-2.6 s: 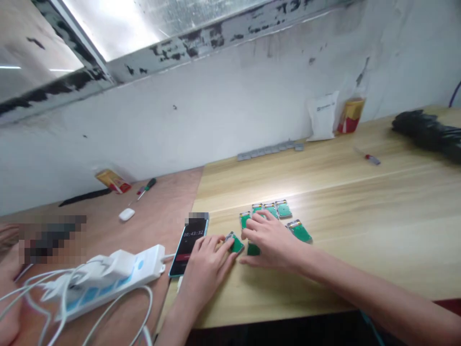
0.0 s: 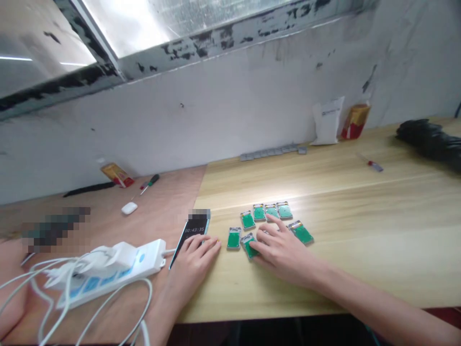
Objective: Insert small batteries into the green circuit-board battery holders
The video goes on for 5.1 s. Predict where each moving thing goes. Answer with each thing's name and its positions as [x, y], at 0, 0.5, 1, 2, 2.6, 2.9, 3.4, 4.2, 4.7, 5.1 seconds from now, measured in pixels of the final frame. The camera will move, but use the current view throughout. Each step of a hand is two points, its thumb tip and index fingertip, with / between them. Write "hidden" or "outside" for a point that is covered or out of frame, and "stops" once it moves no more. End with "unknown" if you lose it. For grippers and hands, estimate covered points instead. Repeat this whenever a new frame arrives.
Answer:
small silver-yellow battery: [218, 240] [219, 240] [219, 240] [211, 248] stops
small silver-yellow battery: hidden [265, 236] [266, 246] [267, 244] [267, 245] [267, 245] [267, 246] hidden hidden hidden
left hand: [214, 254]/[225, 247] [254, 260]/[249, 236] [248, 261]/[249, 240] [218, 247]/[220, 228] [272, 245]/[278, 245] [271, 246]/[275, 245] [269, 245]/[272, 246] [272, 252]/[274, 245] [217, 258]/[224, 251] [233, 257]/[239, 248]
right hand: [257, 252]/[256, 250] [275, 248]/[265, 247] [285, 249]/[279, 257] [284, 248]/[280, 252] [280, 247]/[277, 246] [280, 247]/[277, 247] [281, 248]/[277, 251] [281, 248]/[276, 250] [275, 252]/[269, 243] [299, 243]/[294, 232]

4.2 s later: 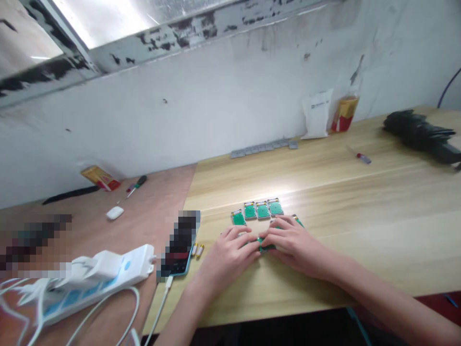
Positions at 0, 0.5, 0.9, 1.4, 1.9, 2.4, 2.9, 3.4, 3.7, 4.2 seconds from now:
green circuit-board holder: [225, 246] [225, 246] [225, 246] [229, 239] [229, 237] [229, 237] [229, 237] [228, 243] [219, 232] [220, 231]
green circuit-board holder: [266, 244] [260, 240] [261, 235] [261, 235] [261, 232] [261, 233] stops
green circuit-board holder: hidden hidden [280, 232] [280, 231] [286, 234] [289, 237] [286, 243] [280, 245] [279, 237] [281, 238]
left hand: [261, 253]/[264, 246] [205, 263]/[213, 255] [221, 261]/[228, 252] [258, 262]/[259, 238] [265, 259]/[269, 241] [281, 244]/[284, 243] [277, 247]/[277, 247] [241, 253]/[246, 248] [206, 264]/[213, 261] [222, 253]/[226, 234]
right hand: [271, 249]/[266, 251] [265, 253]/[259, 244] [289, 242]/[283, 231] [277, 234]/[279, 231] [293, 241]/[286, 239] [291, 245]/[286, 244] [291, 251]/[283, 249] [289, 251]/[282, 245] [282, 253]/[281, 238] [302, 237]/[292, 226]

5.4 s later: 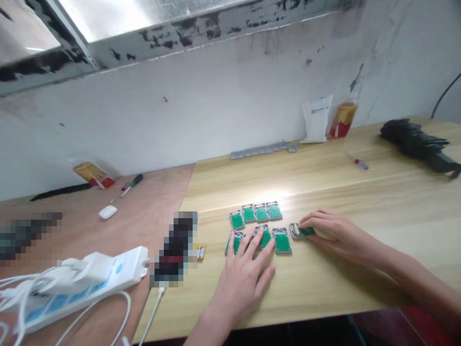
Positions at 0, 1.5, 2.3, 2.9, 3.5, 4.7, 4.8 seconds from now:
green circuit-board holder: [238, 256] [238, 256] [238, 256] [249, 248] stops
green circuit-board holder: [303, 231] [316, 240] [302, 247] stops
small silver-yellow battery: [295, 231] hidden [211, 248] stops
left hand: [272, 266]/[278, 240] [304, 242]/[302, 246] [209, 257]/[215, 255] [256, 259]/[259, 240] [214, 254]/[218, 246] [278, 209]/[277, 211] [277, 209]/[276, 211]
right hand: [308, 235]/[299, 233] [322, 252]/[310, 245] [302, 226]/[295, 224] [279, 207]/[277, 201] [284, 211]/[278, 207] stops

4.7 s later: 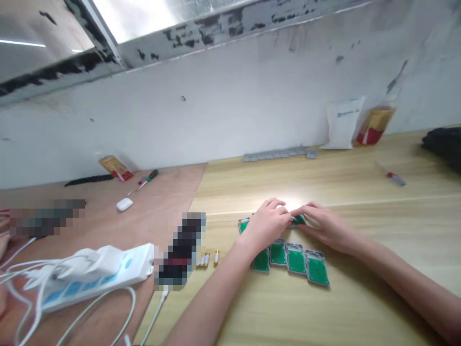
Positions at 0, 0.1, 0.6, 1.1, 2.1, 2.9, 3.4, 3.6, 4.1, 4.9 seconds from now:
green circuit-board holder: [297, 220] [295, 219] [295, 220] [296, 219] [291, 223] [287, 220] hidden hidden hidden hidden
small silver-yellow battery: hidden hidden [289, 219] [292, 218] [216, 221] [206, 231] [206, 231] [206, 231] [206, 231] hidden
small silver-yellow battery: hidden hidden hidden hidden hidden hidden [268, 219] [268, 221] [254, 221] [232, 220]
left hand: [292, 222]/[290, 223] [291, 221]/[289, 222] [290, 222]/[288, 221] [288, 221]/[290, 220] [216, 233]/[219, 235] [256, 219]/[257, 219] [256, 221]/[261, 219] [265, 222]/[269, 220] [269, 226]/[269, 226] [235, 219]/[236, 219]
right hand: [299, 224]/[291, 218] [299, 224]/[291, 217] [299, 224]/[289, 217] [299, 224]/[290, 215] [299, 227]/[292, 224] [273, 223]/[280, 218] [279, 224]/[278, 217] [278, 228]/[275, 219] [276, 230]/[271, 220] [276, 230]/[277, 221]

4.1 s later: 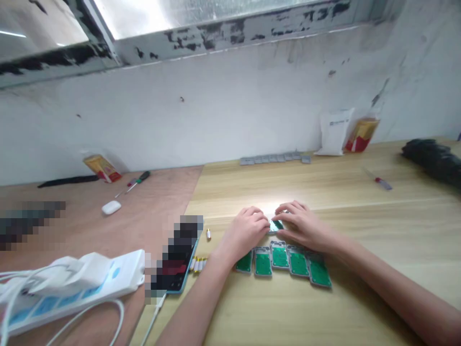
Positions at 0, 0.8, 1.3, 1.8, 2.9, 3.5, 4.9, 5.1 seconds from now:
green circuit-board holder: [276, 226] [273, 226] [274, 224] [275, 223] [286, 222] [290, 226] stops
small silver-yellow battery: [256, 223] [233, 223] [211, 234] hidden hidden hidden hidden hidden
small silver-yellow battery: hidden hidden hidden hidden hidden hidden [233, 232] [212, 224]
left hand: [271, 228]/[271, 228] [237, 222]/[237, 222] [210, 239]/[213, 235] [220, 270]/[222, 254] [244, 221]/[247, 221] [229, 231]/[234, 232] [231, 235]/[237, 232] [213, 228]/[217, 224]
right hand: [278, 232]/[272, 223] [277, 233]/[278, 223] [278, 226]/[281, 206] [278, 229]/[276, 213] [278, 223]/[286, 219] [242, 242]/[244, 232] [245, 238]/[245, 239] [246, 237]/[246, 239]

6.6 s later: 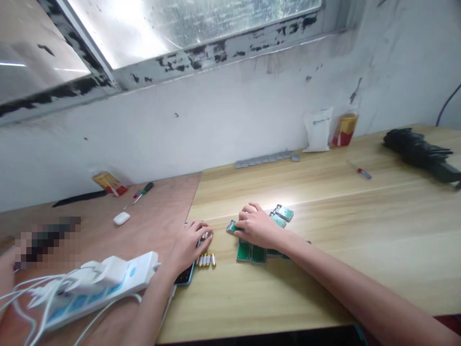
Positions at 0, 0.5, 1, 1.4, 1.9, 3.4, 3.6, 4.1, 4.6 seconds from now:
green circuit-board holder: [235, 228] [239, 231] [235, 225] [240, 225] [242, 223] stops
green circuit-board holder: [250, 221] [250, 221] [250, 221] [251, 221] [257, 220] [260, 225] [261, 224] [259, 224] [262, 219]
green circuit-board holder: [285, 212] [277, 214] [275, 212] [282, 204] [282, 204] [282, 204] [282, 204] [282, 204] [286, 205]
small silver-yellow battery: hidden hidden hidden [248, 214] [252, 218] [253, 224] [254, 222] [215, 227] [217, 229]
left hand: [211, 237]/[214, 234] [249, 234]/[247, 228] [261, 257]/[264, 237] [244, 227]/[244, 223] [248, 224]/[252, 219] [253, 231]/[254, 222] [255, 227]/[258, 226] [216, 235]/[219, 235] [254, 237]/[254, 225]
right hand: [234, 233]/[239, 232] [269, 218]/[263, 214] [265, 217]/[261, 206] [251, 226]/[247, 220] [265, 222]/[256, 218] [263, 228]/[257, 225] [264, 229]/[257, 225] [261, 229]/[259, 225] [276, 204]/[274, 201]

